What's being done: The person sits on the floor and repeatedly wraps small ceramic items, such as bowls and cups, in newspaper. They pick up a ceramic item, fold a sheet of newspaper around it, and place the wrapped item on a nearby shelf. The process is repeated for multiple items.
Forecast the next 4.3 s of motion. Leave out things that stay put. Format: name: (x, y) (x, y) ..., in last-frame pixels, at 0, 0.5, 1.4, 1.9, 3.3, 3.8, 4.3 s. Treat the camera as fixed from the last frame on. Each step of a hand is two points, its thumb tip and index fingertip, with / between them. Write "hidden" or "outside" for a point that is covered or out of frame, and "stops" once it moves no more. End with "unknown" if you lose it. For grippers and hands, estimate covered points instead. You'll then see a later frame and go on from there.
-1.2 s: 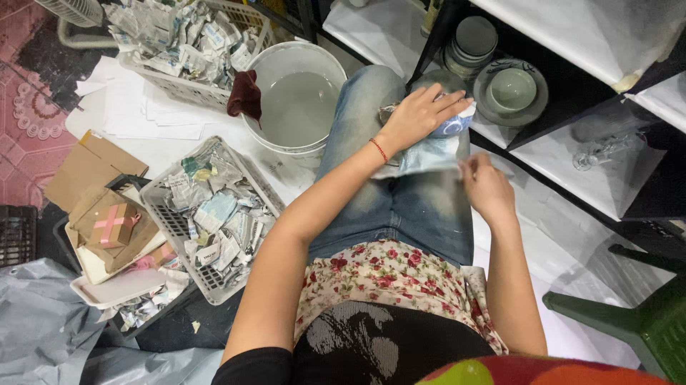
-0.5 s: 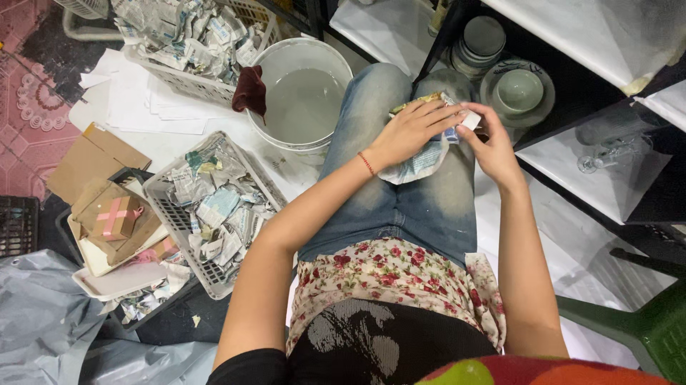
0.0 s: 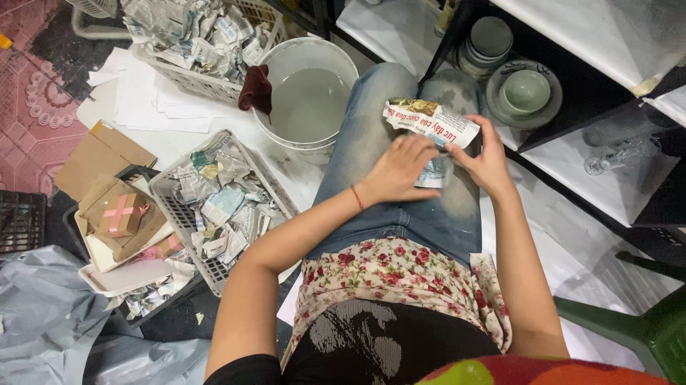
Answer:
newspaper sheet with small ceramic item: (431, 134) (449, 130) (453, 126) (451, 123) (463, 147) (463, 150) (455, 148)
left hand: (437, 194)/(438, 152) (432, 184)/(442, 177) (445, 180)/(439, 145) (441, 161)/(452, 148) (470, 143)/(472, 133) (472, 145)/(477, 140) (476, 135)/(484, 124)
right hand: (448, 147)/(468, 116) (467, 150)/(494, 124) (457, 158)/(494, 136) (455, 161)/(490, 139) (456, 157)/(476, 130) (451, 159)/(475, 130) (460, 159)/(470, 137)

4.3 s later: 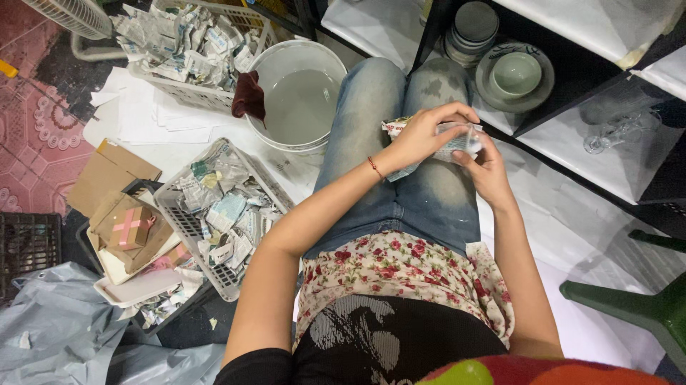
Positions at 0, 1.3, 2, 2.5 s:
newspaper sheet with small ceramic item: (448, 142) (438, 147) (460, 164) (456, 174)
left hand: (466, 129)/(474, 117) (457, 137)/(455, 109) (452, 204)/(452, 166) (448, 168)/(453, 155)
right hand: (455, 153)/(463, 131) (431, 169)/(465, 116) (448, 167)/(479, 140) (425, 185)/(463, 148)

